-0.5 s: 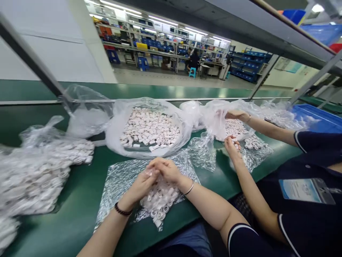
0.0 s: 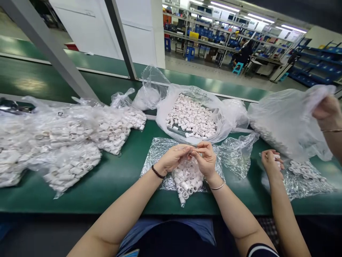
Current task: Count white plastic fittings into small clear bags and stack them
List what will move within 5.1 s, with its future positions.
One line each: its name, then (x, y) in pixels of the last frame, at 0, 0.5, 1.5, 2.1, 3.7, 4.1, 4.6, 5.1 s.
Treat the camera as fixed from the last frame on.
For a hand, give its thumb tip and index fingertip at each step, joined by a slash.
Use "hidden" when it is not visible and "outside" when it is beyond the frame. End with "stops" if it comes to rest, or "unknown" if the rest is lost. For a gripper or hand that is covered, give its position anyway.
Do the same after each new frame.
small clear bag of white fittings: (187, 176) (186, 176) (189, 177) (186, 188) hidden hidden hidden hidden
left hand: (193, 148)/(194, 151) (191, 155)/(183, 153) (188, 151)/(193, 152) (188, 178)/(189, 181) (138, 233)/(144, 225) (164, 241)/(160, 246) (180, 237)/(177, 243) (188, 232)/(185, 239)
right hand: (192, 152)/(193, 151) (189, 154)/(192, 144) (195, 144)/(194, 150) (189, 151)/(189, 157) (214, 198)/(211, 180) (229, 209)/(221, 191) (229, 207)/(223, 195) (229, 205)/(223, 194)

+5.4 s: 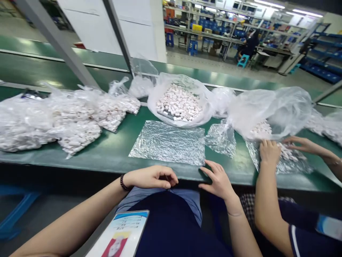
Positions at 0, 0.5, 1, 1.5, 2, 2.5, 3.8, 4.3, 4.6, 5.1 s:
handful of white plastic fittings: hidden hidden hidden (171, 99) (164, 106) (162, 127) (162, 133) stops
handful of white plastic fittings: hidden hidden hidden (183, 104) (181, 100) (175, 120) (178, 127) (175, 124) (170, 129) (170, 129)
left hand: (171, 184)/(175, 183) (174, 116)/(176, 111) (174, 110)/(177, 106) (171, 103)/(175, 100) (167, 104)/(168, 101) (168, 124)/(171, 126) (168, 135)/(169, 131) (161, 128)/(166, 127) (157, 125)/(165, 125) (157, 138)/(158, 138)
right hand: (202, 180)/(201, 167) (180, 117)/(181, 109) (179, 110)/(179, 106) (182, 106)/(182, 103) (178, 98)/(182, 104) (180, 110)/(177, 121) (184, 118)/(179, 127) (178, 123)/(174, 126) (176, 126)/(176, 121) (177, 148)/(177, 139)

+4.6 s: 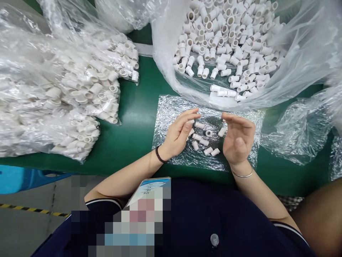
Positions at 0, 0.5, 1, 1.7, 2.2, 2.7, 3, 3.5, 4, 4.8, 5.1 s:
handful of white plastic fittings: (218, 139) (218, 139) (215, 148) hidden hidden hidden hidden hidden hidden hidden hidden
left hand: (191, 123)/(202, 118) (191, 146)/(189, 139) (185, 134)/(185, 128) (190, 157)/(205, 122) (195, 154)/(204, 119) (195, 155)/(201, 121) (191, 157)/(196, 137) (194, 154)/(200, 147) (193, 153)/(196, 151) (205, 166)/(204, 139) (208, 170)/(208, 148)
right hand: (236, 137)/(232, 119) (222, 159)/(225, 147) (216, 162)/(213, 152) (220, 139)/(223, 115) (223, 138)/(220, 131) (206, 157)/(210, 130) (202, 153)/(207, 134) (197, 158)/(198, 143) (195, 155)/(195, 141) (202, 145)/(198, 126) (193, 135)/(184, 125)

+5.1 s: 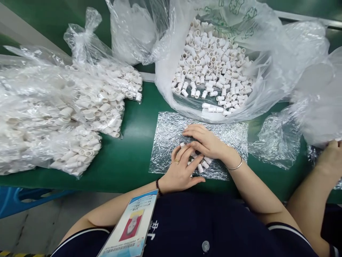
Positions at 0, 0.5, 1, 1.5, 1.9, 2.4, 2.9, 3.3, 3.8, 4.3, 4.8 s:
few white plastic fittings: (213, 108) (210, 103) (198, 136) hidden hidden hidden hidden hidden hidden hidden hidden
few white plastic fittings: hidden hidden hidden hidden (221, 103) (201, 126) hidden hidden hidden hidden hidden
few white plastic fittings: hidden hidden hidden hidden hidden hidden hidden hidden hidden (207, 99) (196, 124)
left hand: (205, 178)/(203, 156) (205, 178)/(202, 157) (204, 174)/(199, 149) (203, 171)/(201, 149) unknown
right hand: (189, 144)/(181, 136) (208, 109)/(200, 110) (199, 129)/(194, 131) (217, 111)/(212, 110) (223, 104)/(220, 102) (197, 128)/(194, 128) (216, 96)/(211, 92) (215, 98)/(208, 92) (196, 124)/(191, 120) (205, 102)/(201, 97) (195, 115)/(191, 116)

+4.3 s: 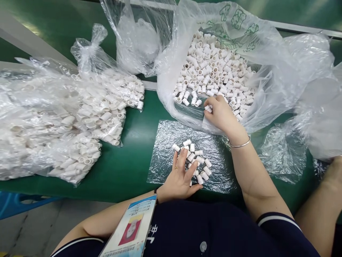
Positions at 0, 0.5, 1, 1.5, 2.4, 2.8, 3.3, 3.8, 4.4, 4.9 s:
few white plastic fittings: (208, 109) (196, 135) (196, 135) hidden hidden hidden hidden hidden hidden hidden
few white plastic fittings: hidden hidden (203, 107) (208, 129) hidden hidden hidden hidden hidden hidden
few white plastic fittings: hidden hidden hidden hidden (234, 117) (210, 144) hidden hidden hidden hidden
few white plastic fittings: hidden hidden hidden hidden hidden hidden (224, 105) (237, 108) (215, 149) hidden
right hand: (206, 112)/(202, 107) (196, 126)/(192, 126) (198, 110)/(196, 107) (203, 139)/(196, 136) (248, 102)/(231, 104) (217, 135)/(205, 137) (222, 108)/(222, 101) (245, 98)/(229, 95) (234, 123)/(229, 115) (222, 120)/(222, 115)

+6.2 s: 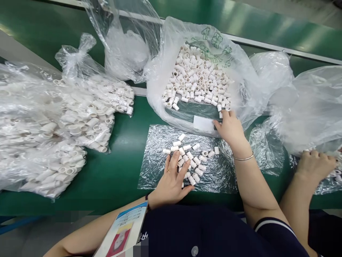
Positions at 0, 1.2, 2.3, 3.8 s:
right hand: (215, 121)/(219, 112) (213, 110)/(211, 105) (191, 142)/(191, 141) (193, 100)/(189, 95)

